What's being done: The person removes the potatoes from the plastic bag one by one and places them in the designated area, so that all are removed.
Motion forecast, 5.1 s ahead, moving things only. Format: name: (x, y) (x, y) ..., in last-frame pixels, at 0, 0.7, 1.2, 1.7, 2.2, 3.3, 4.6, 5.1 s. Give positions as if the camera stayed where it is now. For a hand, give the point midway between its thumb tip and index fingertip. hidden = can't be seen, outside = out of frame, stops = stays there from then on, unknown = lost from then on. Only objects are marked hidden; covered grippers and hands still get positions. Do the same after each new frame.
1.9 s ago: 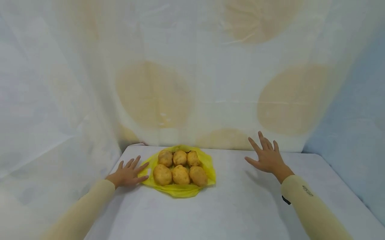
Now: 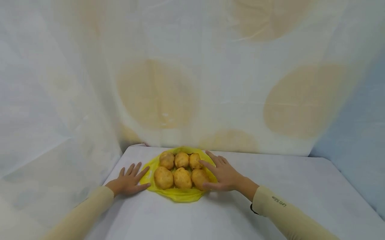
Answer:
smooth oval potato: (200, 179) (200, 179) (200, 178) (200, 178) (200, 179) (201, 172) (210, 161) (213, 158)
right hand: (202, 172) (195, 177) (195, 181) (196, 181) (195, 180) (196, 173) (205, 163) (208, 160)

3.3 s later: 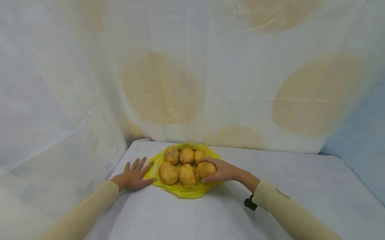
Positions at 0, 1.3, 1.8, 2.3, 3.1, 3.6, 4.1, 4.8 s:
smooth oval potato: (206, 169) (215, 158) (219, 155) (222, 152) (233, 149) (234, 155) stops
right hand: (201, 170) (211, 160) (213, 157) (218, 152) (230, 150) (232, 155) stops

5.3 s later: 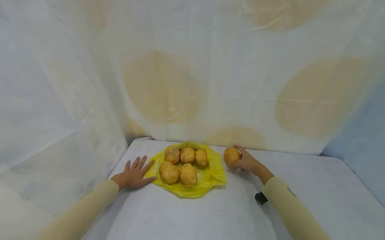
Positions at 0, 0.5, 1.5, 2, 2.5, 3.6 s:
right hand: (231, 155) (232, 155) (243, 143) (243, 144) (231, 144) (213, 148)

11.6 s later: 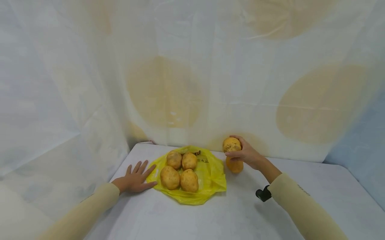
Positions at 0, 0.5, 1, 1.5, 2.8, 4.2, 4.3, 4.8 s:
potato with dark blemishes: (232, 147) (241, 146) (246, 148) (250, 151) (254, 159) (253, 164) stops
right hand: (228, 145) (237, 145) (242, 146) (247, 150) (251, 158) (249, 164) stops

